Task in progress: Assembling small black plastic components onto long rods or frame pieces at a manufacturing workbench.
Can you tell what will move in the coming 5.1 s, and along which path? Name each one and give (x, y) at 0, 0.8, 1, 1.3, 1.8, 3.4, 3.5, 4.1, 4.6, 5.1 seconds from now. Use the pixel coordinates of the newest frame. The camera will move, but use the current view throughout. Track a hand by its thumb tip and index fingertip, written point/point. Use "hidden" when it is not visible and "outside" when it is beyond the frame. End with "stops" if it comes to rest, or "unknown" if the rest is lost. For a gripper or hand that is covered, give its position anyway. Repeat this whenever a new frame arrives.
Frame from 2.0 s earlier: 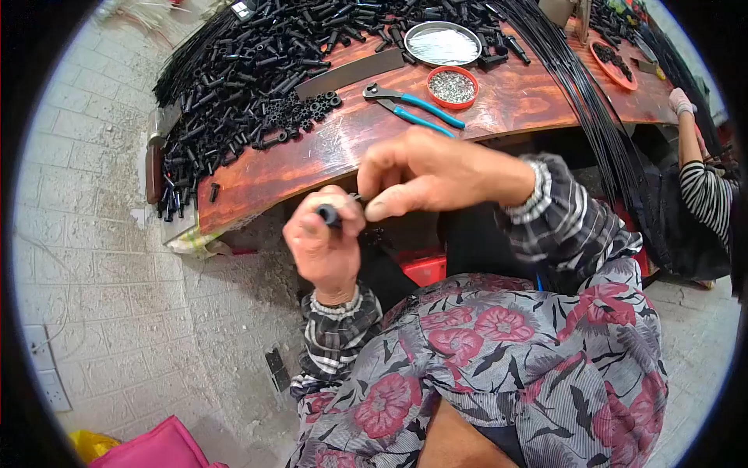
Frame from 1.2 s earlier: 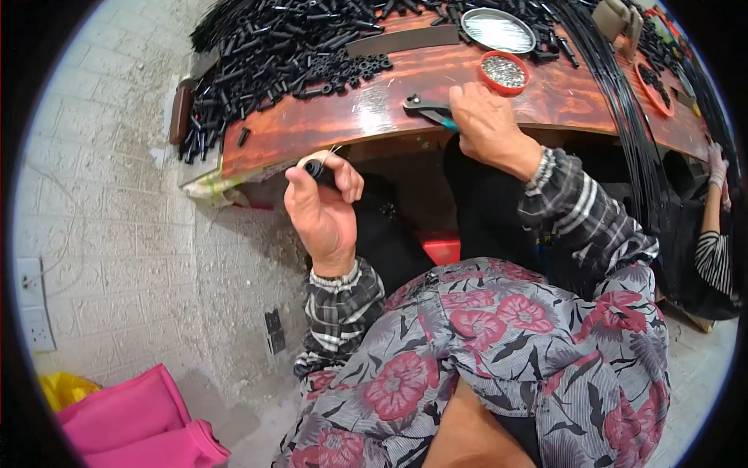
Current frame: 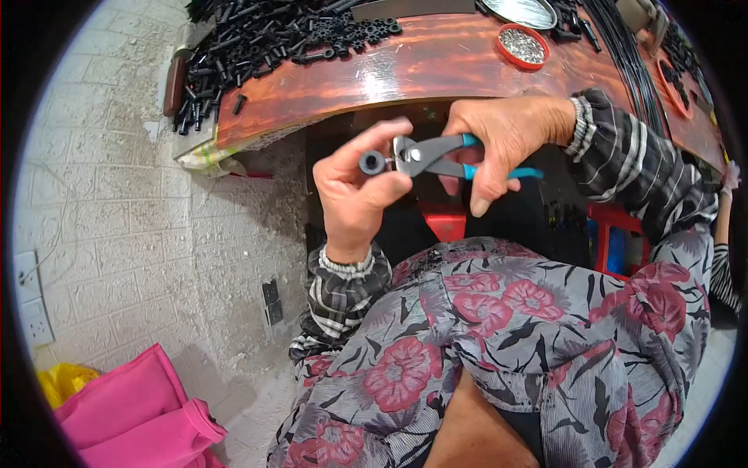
blue-handled cutting pliers: (450, 157) (439, 128) (462, 173) (444, 130) (445, 152) (517, 10) (519, 12) (502, 11) (553, 12) (498, 50)
black rod assembly with plastic hub: (372, 164) (358, 157) (374, 171) (363, 160) (371, 155) (345, 129) (353, 126) (372, 106) (393, 103) (377, 111)
left hand: (403, 190)/(405, 136) (407, 175)/(398, 134) (421, 204)/(404, 137) (415, 192)/(404, 132) (311, 154)/(412, 139) (304, 128)/(369, 133) (314, 130)/(375, 134) (362, 120)/(390, 113) (403, 126)/(414, 115) (428, 125)/(420, 124)
right hand: (493, 215)/(462, 193) (503, 145)/(458, 103) (506, 237)/(483, 229) (505, 144)/(483, 101) (499, 197)/(490, 173) (544, 60)/(545, 42) (546, 63)/(546, 44) (532, 55)/(528, 41) (528, 55)/(520, 43) (457, 119)/(450, 96)

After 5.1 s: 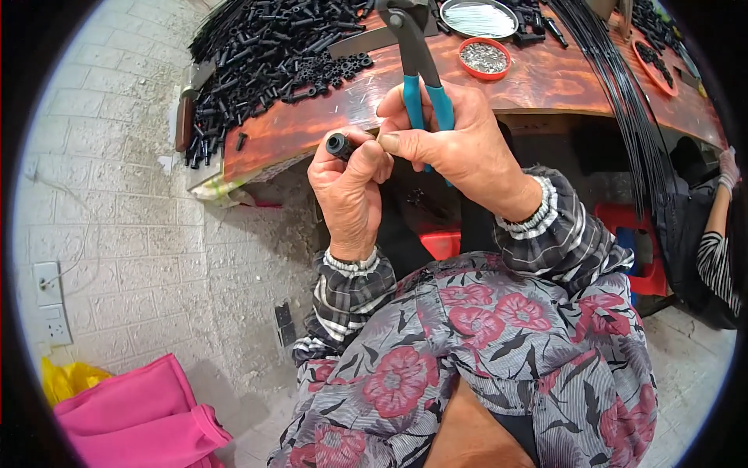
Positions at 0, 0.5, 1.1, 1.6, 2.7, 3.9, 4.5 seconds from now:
blue-handled cutting pliers: (420, 76) (424, 52) (432, 52) (434, 56) (411, 68) (392, 67) (383, 57)
black rod assembly with plastic hub: (340, 146) (379, 126) (381, 121) (373, 125) (374, 135) (372, 139) (367, 137)
left hand: (383, 153)/(381, 153) (342, 124)/(382, 86) (348, 114)/(392, 86) (339, 119)/(386, 90) (347, 123)/(390, 99) (346, 124)/(391, 111) (343, 123)/(390, 106)
right hand: (398, 146)/(396, 124) (402, 109)/(394, 83) (413, 112)/(397, 88) (412, 126)/(396, 100) (405, 133)/(389, 114) (396, 131)/(374, 110) (394, 131)/(372, 111)

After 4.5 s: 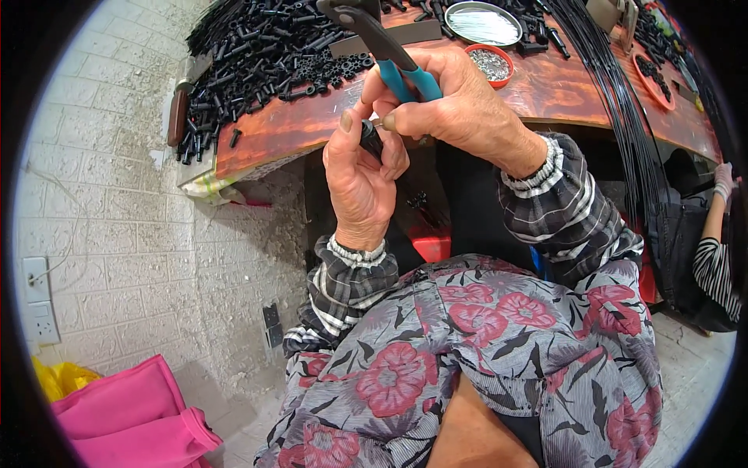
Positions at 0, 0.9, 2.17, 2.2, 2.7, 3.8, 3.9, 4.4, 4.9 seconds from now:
blue-handled cutting pliers: (393, 56) (391, 59) (395, 55) (395, 54) (392, 54) (410, 65) (413, 68) (431, 71) (409, 78)
black rod assembly with plastic hub: (369, 137) (370, 140) (370, 138) (371, 138) (370, 138) (372, 136) (371, 135) (373, 130) (350, 141)
left hand: (346, 122)/(393, 107) (349, 126)/(391, 101) (349, 124)/(390, 96) (349, 124)/(392, 96) (353, 124)/(392, 93) (350, 121)/(391, 98) (349, 120)/(391, 97) (348, 118)/(394, 95) (328, 120)/(383, 94)
right hand: (400, 132)/(379, 110) (397, 131)/(379, 114) (397, 132)/(378, 113) (397, 131)/(378, 113) (398, 130)/(379, 115) (407, 130)/(383, 111) (410, 131)/(385, 110) (402, 124)/(393, 108) (412, 121)/(433, 115)

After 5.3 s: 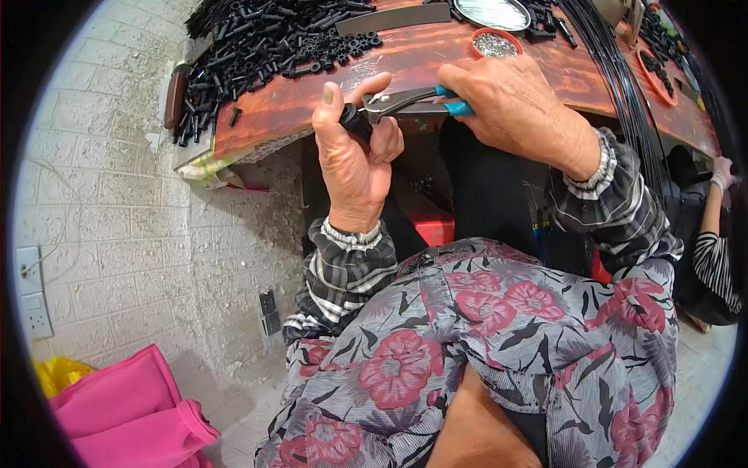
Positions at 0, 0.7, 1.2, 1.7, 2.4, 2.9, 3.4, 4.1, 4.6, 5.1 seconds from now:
blue-handled cutting pliers: (418, 102) (411, 117) (410, 127) (407, 120) (411, 48) (425, 71) (425, 71) (425, 71) (425, 71) (418, 64)
black rod assembly with plastic hub: (354, 119) (353, 131) (344, 141) (350, 136) (131, 231) hidden hidden hidden hidden hidden
bunch of long thin black rods: hidden hidden hidden hidden hidden hidden hidden hidden (633, 54) (611, 61)
left hand: (327, 99)/(398, 90) (329, 112)/(393, 106) (321, 115)/(389, 112) (321, 110)/(396, 119) (57, 300)/(63, 259) (299, 234)/(306, 241) (318, 235)/(320, 234) (411, 203)/(413, 198) (426, 204)/(430, 201) (485, 118)/(467, 99)
right hand: (472, 115)/(460, 92) (454, 121)/(465, 107) (467, 140)/(465, 116) (467, 123)/(472, 107) (440, 75)/(437, 63) (491, 70)/(495, 56) (632, 49)/(638, 61) (612, 111)/(627, 103) (634, 89)/(637, 98) (616, 93)/(620, 93)

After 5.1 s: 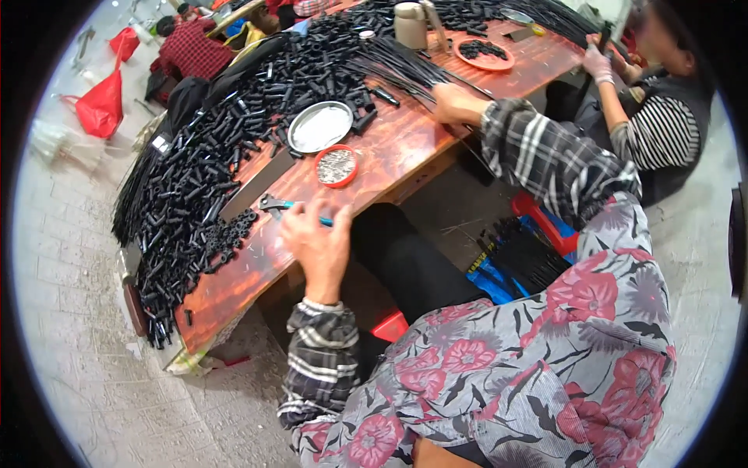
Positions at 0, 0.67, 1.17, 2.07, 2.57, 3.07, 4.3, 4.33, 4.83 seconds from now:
blue-handled cutting pliers: (290, 209) (313, 187) stops
bunch of long thin black rods: (430, 94) (438, 82) (447, 42) (426, 7) (428, 29) (288, 76) (172, 240) stops
single long thin black rod: hidden hidden (449, 121) (451, 119) (392, 166) (350, 193) hidden hidden hidden
left hand: (351, 224)/(332, 218) (346, 227)/(343, 215) (308, 259)/(304, 251) (477, 133)/(491, 140) (427, 178)/(437, 187) (427, 237)/(432, 229) (151, 233)/(161, 194) (148, 236)/(160, 195) (163, 230)/(170, 198)
right hand: (448, 117)/(452, 113) (449, 100)/(460, 112) outside outside outside (268, 79)/(282, 102) (231, 271)/(241, 283) (227, 272)/(236, 277) (213, 241)/(243, 237)

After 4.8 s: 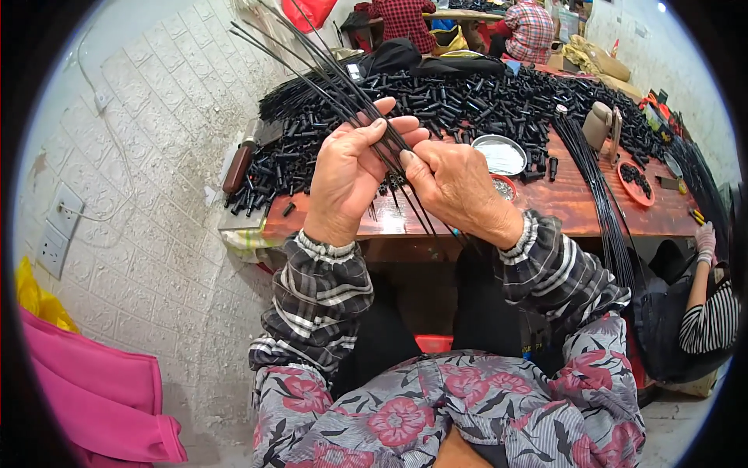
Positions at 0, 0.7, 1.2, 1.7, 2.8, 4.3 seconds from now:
bunch of long thin black rods: (380, 135) (389, 129) (395, 120) (397, 110) (401, 125) (418, 129)
left hand: (384, 126)/(400, 111) (386, 113)/(403, 106) (398, 110)/(411, 101) (404, 105)/(412, 97) (415, 106)/(421, 85) (421, 119)/(443, 112)
right hand: (417, 164)/(435, 180) (434, 152)/(446, 160) (426, 141)/(438, 137) (424, 124)/(442, 128) (527, 27)/(526, 44) (436, 135)/(439, 150)

